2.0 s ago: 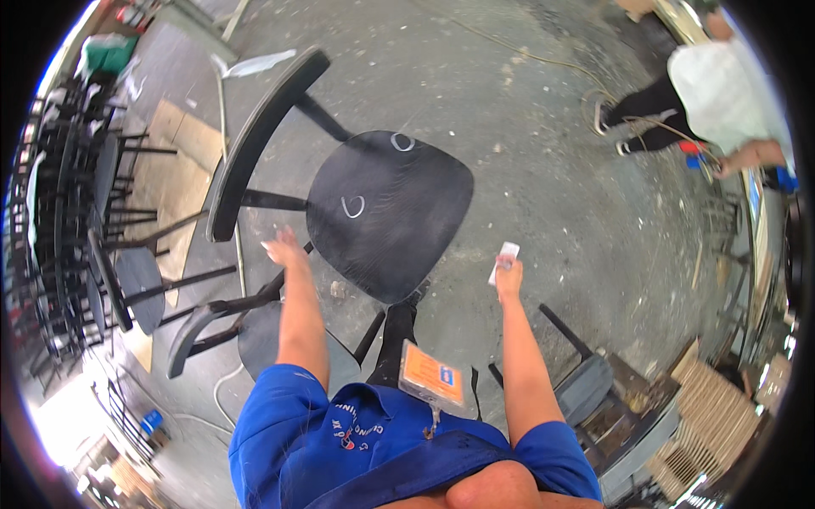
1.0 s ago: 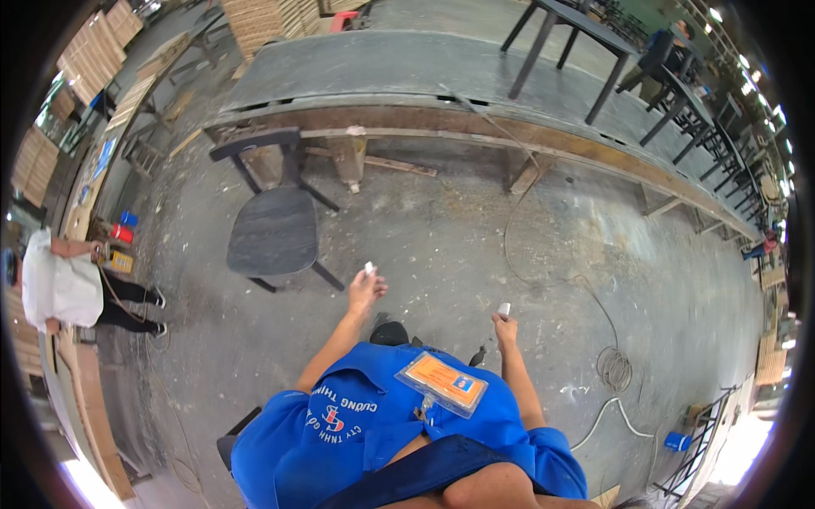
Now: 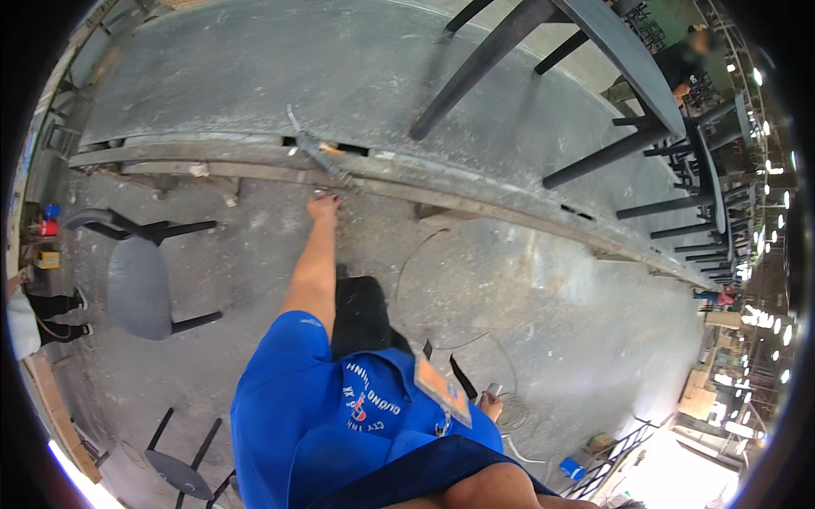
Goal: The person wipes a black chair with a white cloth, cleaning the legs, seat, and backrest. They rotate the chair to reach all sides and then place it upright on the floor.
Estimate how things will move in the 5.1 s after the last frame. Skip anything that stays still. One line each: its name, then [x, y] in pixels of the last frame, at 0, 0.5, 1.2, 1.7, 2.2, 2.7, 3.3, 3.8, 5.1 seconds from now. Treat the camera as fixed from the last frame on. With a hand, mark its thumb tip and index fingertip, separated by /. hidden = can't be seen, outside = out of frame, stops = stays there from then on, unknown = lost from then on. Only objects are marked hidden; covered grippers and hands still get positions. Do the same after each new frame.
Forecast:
black wooden chair: [605, 64] [605, 64] [605, 64] [584, 28] [617, 54] [593, 40] [586, 34] [604, 41] outside
air blow gun with orange trigger: [316, 150] [316, 150] [276, 105] outside outside outside [461, 150] [315, 149] [339, 152]
white and brown sanding pad: [493, 391] [490, 289] [658, 146] hidden hidden hidden hidden [698, 142] [556, 34]
small white chalk stick: [318, 193] [298, 152] stops
left hand: [331, 194]/[323, 193] [305, 190]/[309, 188] [298, 133]/[278, 129] [532, 1]/outside unknown
right hand: [482, 393]/[484, 393] [485, 301]/[484, 296] [621, 142]/[644, 144] [622, 107]/[629, 106] [628, 128]/[633, 125] [635, 114]/[639, 111] [632, 112]/[634, 112] [664, 124]/[688, 134] [624, 90]/[626, 76]

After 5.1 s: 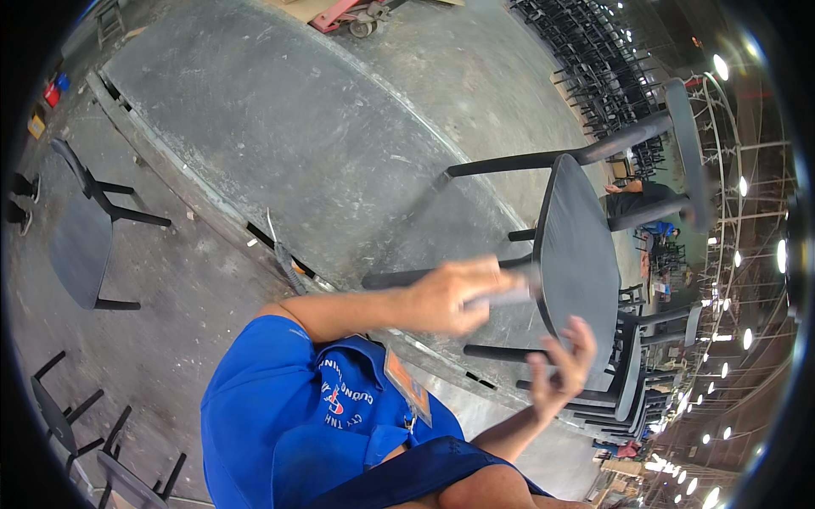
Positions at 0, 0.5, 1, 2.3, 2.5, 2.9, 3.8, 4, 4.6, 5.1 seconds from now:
black wooden chair: [576, 248] [575, 248] [571, 252] [578, 281] [551, 243] [574, 213] [603, 190] [612, 190] [615, 187] [614, 183]
white and brown sanding pad: [503, 290] [572, 154] [567, 152] [529, 327] [498, 257] [562, 235] [586, 117] [611, 192] [608, 116] [651, 209]
left hand: [489, 302]/[522, 273] [570, 184]/[581, 151] [562, 170]/[569, 157] [529, 328]/[553, 327] [504, 276]/[519, 266] [558, 251]/[594, 244] [584, 143]/[620, 121] [598, 190]/[636, 182] [601, 137]/[642, 135] [640, 216]/[659, 232]
right hand: [539, 350]/[550, 339] [581, 315]/[584, 312] [579, 317]/[581, 314] [561, 362]/[585, 370] [534, 331]/[551, 327] [549, 304]/[556, 304] [582, 283]/[585, 283] [588, 279]/[591, 278] [591, 277]/[594, 276] [593, 268]/[594, 265]

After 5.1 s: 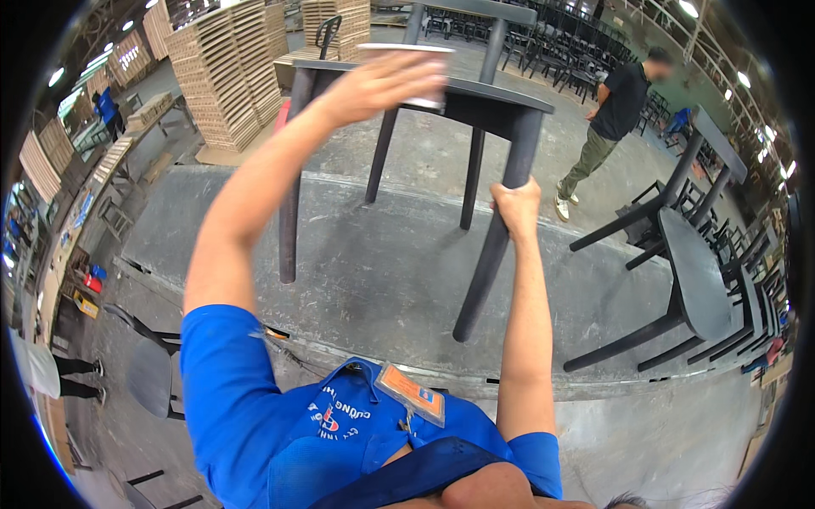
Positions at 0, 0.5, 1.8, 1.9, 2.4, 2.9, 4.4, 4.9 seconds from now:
black wooden chair: [439, 95] [437, 96] [310, 142] [324, 145] [373, 114] [360, 99] [343, 105] [352, 110]
white and brown sanding pad: [410, 76] [429, 82] [200, 235] [202, 228] [445, 132] [385, 100] [424, 110] [384, 99]
left hand: [421, 93]/[453, 79] [430, 96]/[466, 86] [210, 242]/[201, 220] [200, 226]/[192, 206] [451, 146]/[465, 122] [390, 100]/[399, 74] [409, 129]/[445, 115] [372, 113]/[406, 97]
right hand: [496, 185]/[504, 182] [486, 187]/[494, 182] [444, 216]/[452, 210] [456, 231]/[465, 226] [469, 226]/[477, 216] [470, 210]/[475, 200] [451, 213]/[466, 194] [449, 214]/[460, 199]

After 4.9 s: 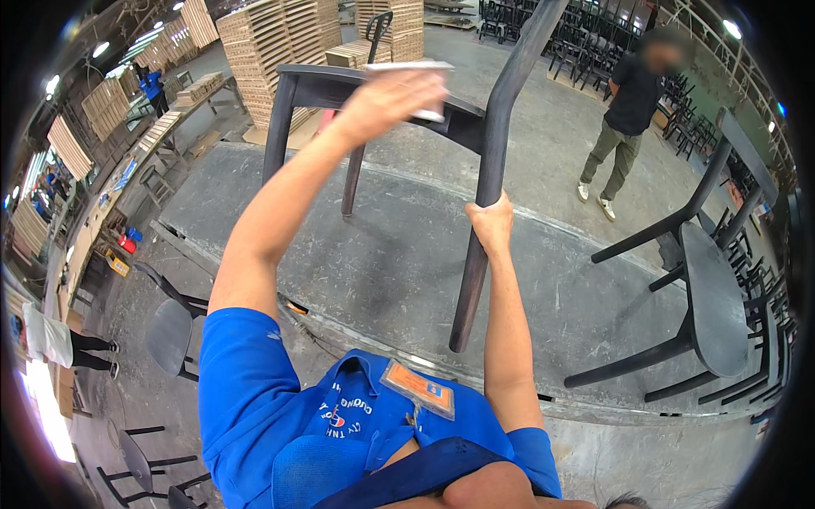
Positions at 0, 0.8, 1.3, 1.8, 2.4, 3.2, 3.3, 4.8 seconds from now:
black wooden chair: [388, 99] [399, 92] [404, 91] [412, 88] [407, 92] [406, 92] [408, 89] [373, 111]
air blow gun with orange trigger: [289, 307] [289, 307] [289, 307] [289, 307] [289, 307] [271, 310] [268, 311] [223, 103]
white and brown sanding pad: [414, 89] [281, 108] [293, 120] [289, 161] [413, 256] [474, 221] [474, 220] [479, 197]
left hand: [402, 102]/[434, 88] [291, 126]/[286, 97] [299, 141]/[307, 118] [298, 184]/[307, 165] [402, 250]/[402, 243] [280, 302]/[275, 308] [276, 303]/[274, 308] [231, 96]/[234, 102]
right hand: [473, 206]/[486, 193] [488, 199]/[495, 195] [490, 201]/[497, 198] [494, 188]/[502, 186] [480, 200]/[481, 198] [481, 200]/[483, 204] [482, 200]/[484, 204] [448, 211]/[466, 210]

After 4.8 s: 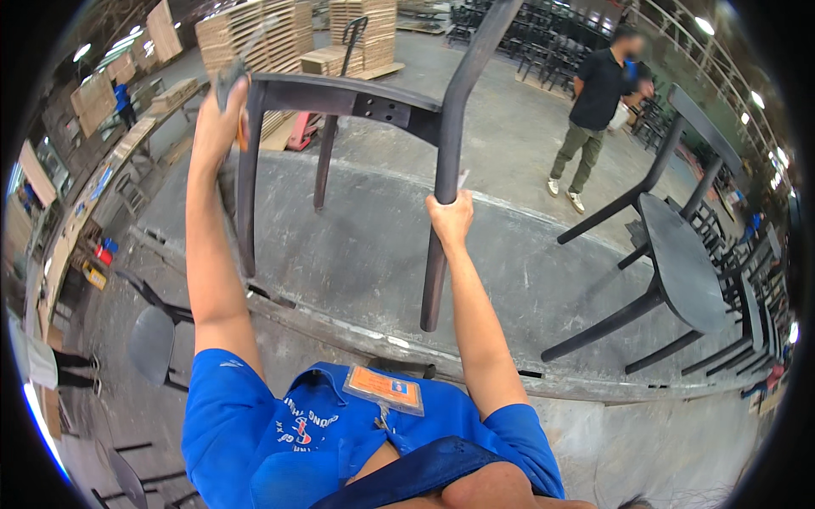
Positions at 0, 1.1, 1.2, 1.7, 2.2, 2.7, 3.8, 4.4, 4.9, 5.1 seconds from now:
black wooden chair: [363, 104] [375, 86] [379, 83] [404, 87] [369, 96] [368, 90] [408, 75] [410, 60] [414, 75] [389, 83]
air blow gun with orange trigger: [232, 87] [276, 301] [260, 303] [255, 293] stops
white and brown sanding pad: [461, 182] [452, 194] [452, 195] [465, 194] hidden hidden hidden [488, 159] [453, 232] [429, 261]
small white chalk stick: hidden hidden hidden hidden hidden hidden hidden hidden [245, 345] [195, 297]
left hand: [241, 79]/[239, 88] [288, 293]/[294, 301] [268, 295]/[275, 301] [250, 282]/[238, 285] [309, 125]/[325, 99] [324, 112]/[340, 91] [304, 358]/[305, 356] [296, 325]/[291, 326] [249, 341]/[244, 342] [202, 295]/[201, 292]
right hand: [433, 196]/[449, 195] [449, 178]/[456, 180] [453, 176]/[459, 179] [469, 178]/[475, 181] [449, 199]/[458, 199] [444, 189]/[453, 191] [482, 143]/[490, 145] [487, 143]/[493, 147] [455, 221]/[460, 224] [435, 249]/[440, 252]

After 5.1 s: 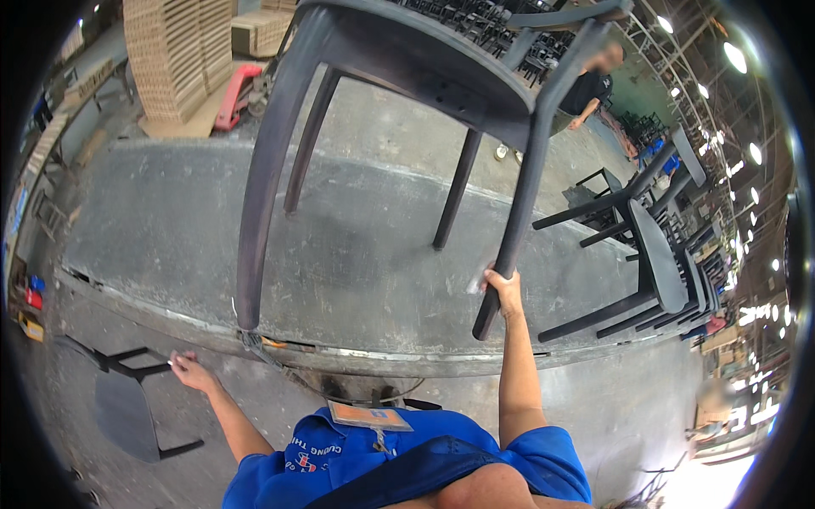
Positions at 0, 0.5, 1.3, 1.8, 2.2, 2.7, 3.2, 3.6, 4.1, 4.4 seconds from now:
black wooden chair: [427, 70] [404, 89] [380, 106] [347, 111] [454, 122] [477, 109] [472, 109] [478, 100] [482, 91] [482, 84]
white and brown sanding pad: [479, 281] [442, 309] [444, 299] [425, 250] [497, 284] [493, 277] [481, 280] [484, 271] [489, 260] [488, 238]
small white chalk stick: [172, 363] [368, 298] [345, 357] [334, 388] [317, 351] [276, 234] [357, 20] [360, 4] [314, 96] [272, 180]
left hand: [180, 357]/[176, 353] [379, 304]/[381, 299] [382, 347]/[392, 347] [333, 390]/[343, 392] [315, 353]/[331, 359] [320, 252]/[301, 237] [400, 47]/[374, 39] [406, 26]/[373, 15] [354, 118]/[330, 110] [311, 196]/[290, 194]
right hand: [486, 270]/[488, 271] [444, 305]/[448, 305] [423, 333]/[431, 305] [419, 259]/[423, 253] [508, 291]/[513, 291] [503, 284]/[510, 281] [491, 281]/[496, 277] [494, 270]/[499, 269] [501, 241]/[501, 245] [501, 221]/[502, 224]

